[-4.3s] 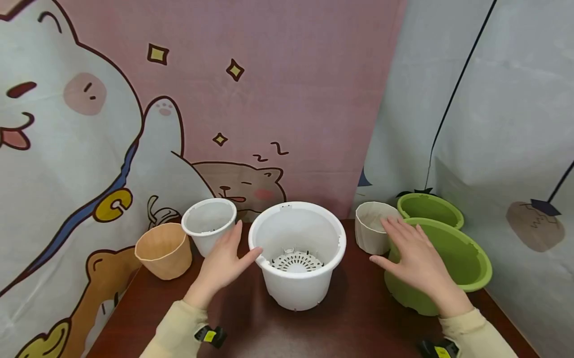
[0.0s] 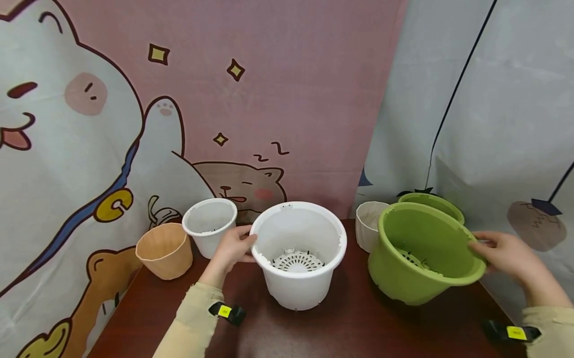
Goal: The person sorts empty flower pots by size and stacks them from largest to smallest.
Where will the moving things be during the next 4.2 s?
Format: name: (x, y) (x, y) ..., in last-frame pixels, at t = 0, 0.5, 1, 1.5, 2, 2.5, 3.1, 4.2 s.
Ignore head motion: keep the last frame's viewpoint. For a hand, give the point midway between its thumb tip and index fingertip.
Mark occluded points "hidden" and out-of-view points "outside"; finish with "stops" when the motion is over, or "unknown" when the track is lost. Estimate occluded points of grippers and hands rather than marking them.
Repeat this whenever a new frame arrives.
large green flower pot: (424, 254) (419, 232) (412, 209) (397, 193) (368, 187) (331, 196) (311, 219) (298, 236)
right hand: (479, 240) (474, 218) (471, 198) (454, 181) (420, 171) (378, 175) (351, 195) (334, 210)

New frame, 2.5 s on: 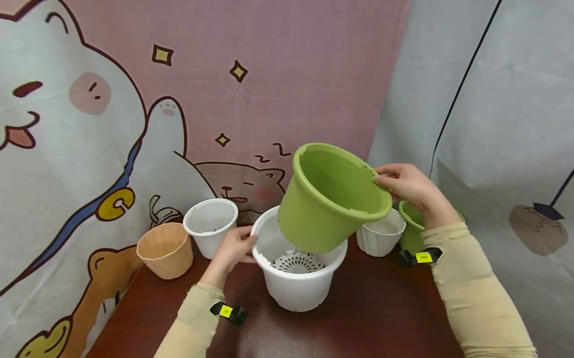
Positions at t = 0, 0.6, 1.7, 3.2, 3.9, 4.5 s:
large green flower pot: (332, 198) (312, 220) (298, 237) stops
right hand: (379, 177) (351, 197) (335, 211) (345, 215) (373, 225) (410, 234)

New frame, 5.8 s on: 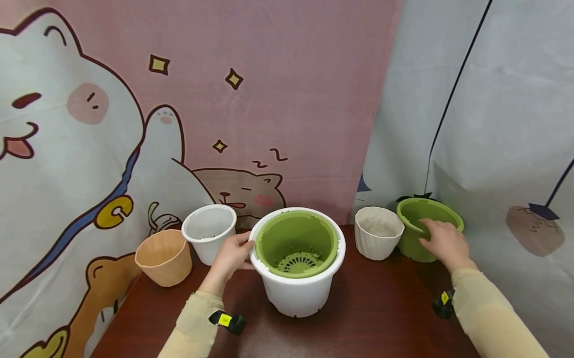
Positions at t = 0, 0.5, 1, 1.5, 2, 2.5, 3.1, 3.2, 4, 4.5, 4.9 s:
medium green flower pot: (428, 229) (428, 228) (428, 230) (433, 234) (437, 240) (439, 238) (440, 223) (439, 220) (412, 204) (385, 199) (365, 194)
right hand: (427, 230) (427, 233) (432, 236) (440, 237) (453, 237) (464, 232) (460, 217) (460, 215) (441, 201) (418, 197) (400, 193)

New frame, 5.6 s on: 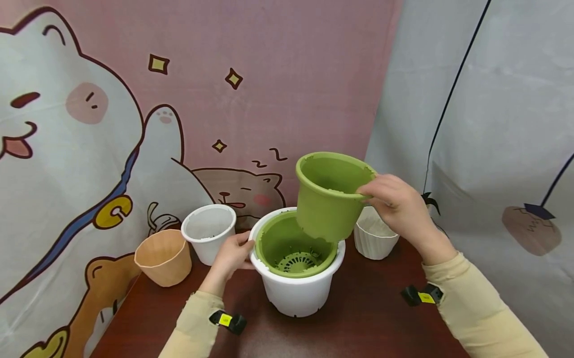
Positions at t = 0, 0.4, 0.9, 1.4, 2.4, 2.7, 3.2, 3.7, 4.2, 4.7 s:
medium green flower pot: (332, 195) (319, 200) (304, 212) (299, 227) (295, 239) (294, 241) (295, 242) stops
right hand: (372, 196) (358, 199) (336, 214) (330, 229) (321, 247) (320, 250) (321, 254) (317, 257) (320, 252) (332, 237)

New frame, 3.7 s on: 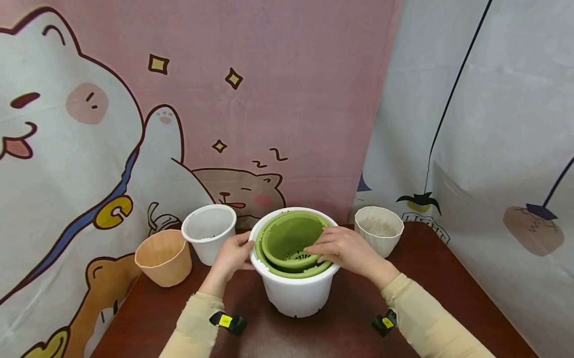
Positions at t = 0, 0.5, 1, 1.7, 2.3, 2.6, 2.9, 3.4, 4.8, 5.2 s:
left hand: (262, 238) (263, 238) (263, 238) (262, 238) (263, 238) (263, 238) (263, 238) (262, 238) (243, 242) (240, 239)
right hand: (318, 257) (320, 252) (332, 238) (343, 228) (349, 230) (348, 233) stops

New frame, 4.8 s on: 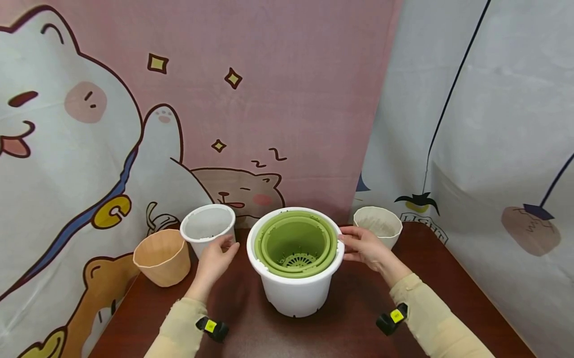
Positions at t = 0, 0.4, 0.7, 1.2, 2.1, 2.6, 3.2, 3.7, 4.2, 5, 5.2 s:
small white rimmed flower pot: (209, 233) (209, 233) (209, 233) (209, 234) (210, 234) (211, 237) (216, 241) (214, 226) (209, 209) (217, 188) (226, 188)
left hand: (242, 242) (239, 239) (234, 233) (230, 231) (227, 238) (228, 241) (225, 240) (217, 228) (210, 214) (213, 197) (222, 198)

